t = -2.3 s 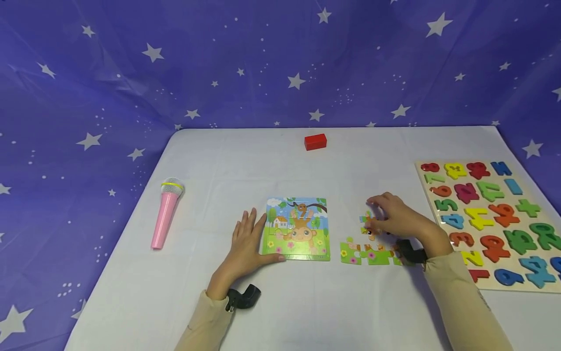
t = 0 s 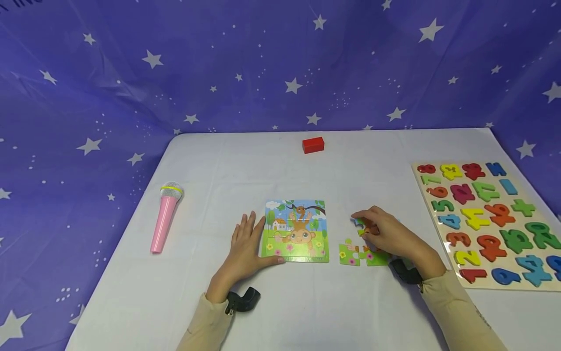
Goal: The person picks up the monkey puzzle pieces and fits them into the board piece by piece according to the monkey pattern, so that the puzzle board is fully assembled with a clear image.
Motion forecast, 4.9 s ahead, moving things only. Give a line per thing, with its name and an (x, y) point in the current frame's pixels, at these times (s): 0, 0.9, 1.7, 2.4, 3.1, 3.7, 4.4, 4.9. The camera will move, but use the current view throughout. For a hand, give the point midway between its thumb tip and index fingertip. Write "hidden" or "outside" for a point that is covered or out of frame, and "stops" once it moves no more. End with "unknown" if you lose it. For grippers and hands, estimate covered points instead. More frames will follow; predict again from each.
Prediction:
puzzle piece with monkey body: (363, 226) (363, 225) (315, 220) (293, 223) stops
right hand: (357, 227) (358, 226) (310, 218) (286, 223) (289, 223) (287, 242) (290, 254) (291, 250)

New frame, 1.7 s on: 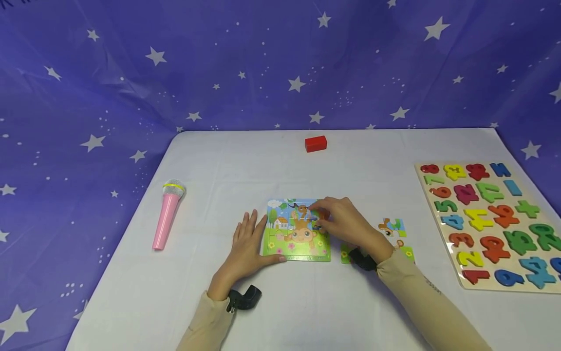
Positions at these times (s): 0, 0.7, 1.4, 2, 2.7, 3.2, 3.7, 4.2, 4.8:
puzzle piece with monkey body: (317, 219) (295, 222) (298, 223) (296, 227) stops
right hand: (312, 217) (288, 222) (291, 222) (290, 241) (292, 253) (293, 249) (335, 231) (396, 225) (398, 228)

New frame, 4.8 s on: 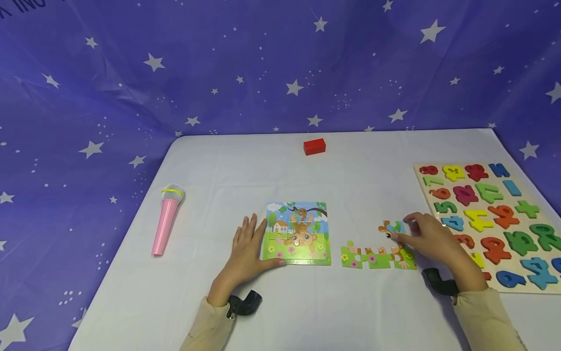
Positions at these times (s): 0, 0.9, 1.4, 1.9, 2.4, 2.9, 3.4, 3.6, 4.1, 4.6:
puzzle piece with monkey eye and tree: (393, 229) (394, 229) (393, 228) (392, 228) (388, 230) (358, 228) (322, 224) (315, 224) (312, 225) (313, 228)
right hand: (398, 230) (395, 231) (398, 227) (384, 226) (378, 230) (351, 228) (316, 225) (308, 225) (307, 228) (306, 230)

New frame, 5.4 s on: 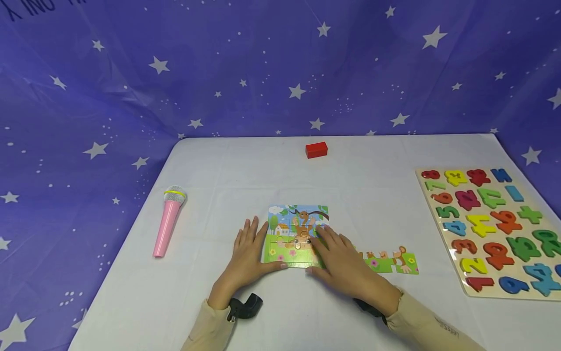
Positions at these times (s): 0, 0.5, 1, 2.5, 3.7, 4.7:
right hand: (307, 254) (308, 262) (308, 264) (353, 253) (352, 259) (343, 262)

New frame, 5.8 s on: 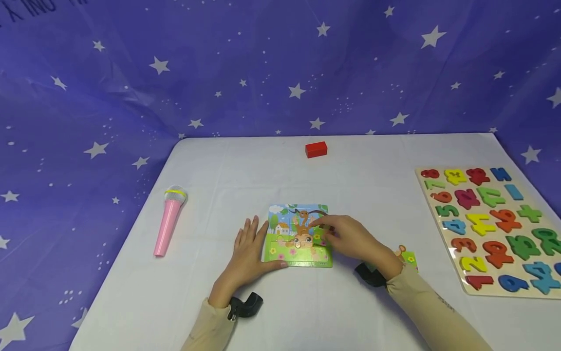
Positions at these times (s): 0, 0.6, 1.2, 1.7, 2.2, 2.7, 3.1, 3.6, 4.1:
green corner puzzle piece with flowers: (322, 235) (285, 231) (280, 241) (278, 250) stops
right hand: (318, 234) (280, 228) (273, 238) (271, 246) (276, 253) (281, 250) (283, 256) (331, 256) (372, 253)

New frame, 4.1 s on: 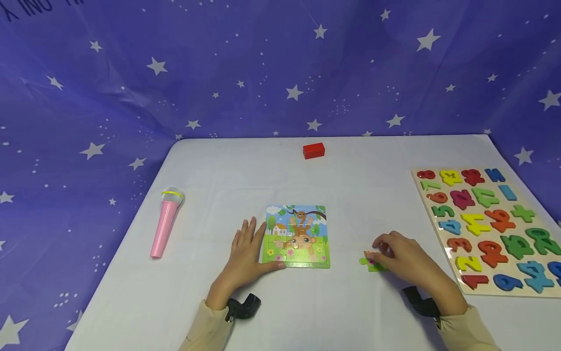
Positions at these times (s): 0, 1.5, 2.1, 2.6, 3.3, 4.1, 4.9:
green edge puzzle piece with pink flower: (375, 263) (376, 261) (374, 261) (371, 262) (367, 262) (320, 250) (296, 246)
right hand: (370, 253) (379, 263) (376, 256) (364, 261) (363, 265) (322, 251) (297, 240)

